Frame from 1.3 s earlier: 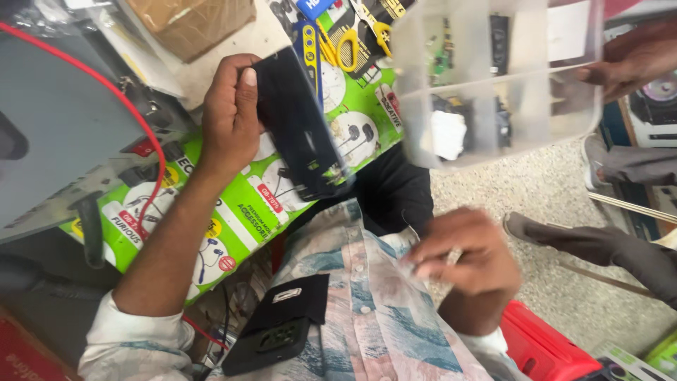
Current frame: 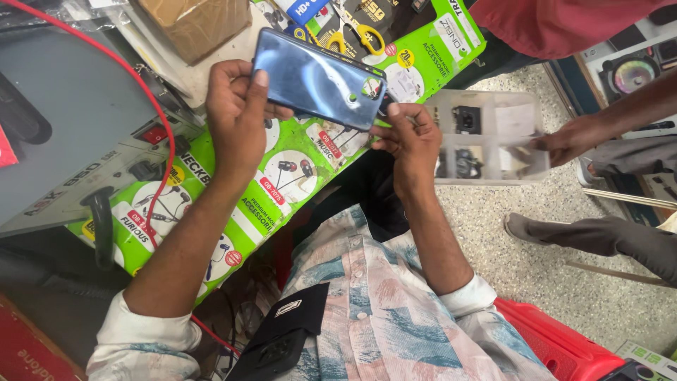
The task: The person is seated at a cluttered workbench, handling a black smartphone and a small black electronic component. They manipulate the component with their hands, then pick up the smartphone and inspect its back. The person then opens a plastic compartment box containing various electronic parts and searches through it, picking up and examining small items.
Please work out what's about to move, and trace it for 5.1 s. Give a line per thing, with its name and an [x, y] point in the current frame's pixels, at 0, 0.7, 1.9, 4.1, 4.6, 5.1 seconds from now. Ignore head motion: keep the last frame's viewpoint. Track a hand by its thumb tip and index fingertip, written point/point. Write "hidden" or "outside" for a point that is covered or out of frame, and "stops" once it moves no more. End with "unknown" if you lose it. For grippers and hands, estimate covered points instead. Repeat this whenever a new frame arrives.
dark blue smartphone: [319, 80] [270, 129] [292, 88] hidden hidden hidden
small black electronic component: [387, 104] hidden hidden hidden hidden [347, 125]
left hand: [260, 73]/[253, 68] [205, 68]/[226, 68] [208, 69]/[221, 59] outside outside outside
right hand: [395, 108]/[392, 111] [316, 94]/[337, 69] [388, 58]/[355, 58] unknown

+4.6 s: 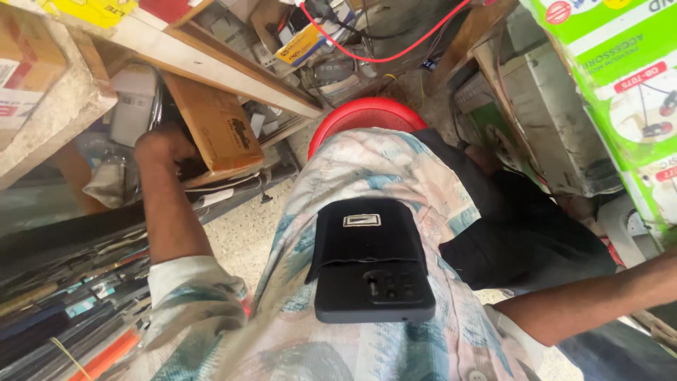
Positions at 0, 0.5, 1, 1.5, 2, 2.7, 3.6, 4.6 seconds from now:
silver phone chassis frame: hidden hidden hidden hidden [331, 31] [651, 100] outside outside
left hand: [196, 147]/[185, 135] [171, 144]/[168, 128] [257, 87]/[243, 93] [357, 34]/[346, 20] [315, 49]/[315, 32] [562, 77]/[569, 52] [655, 173]/outside outside

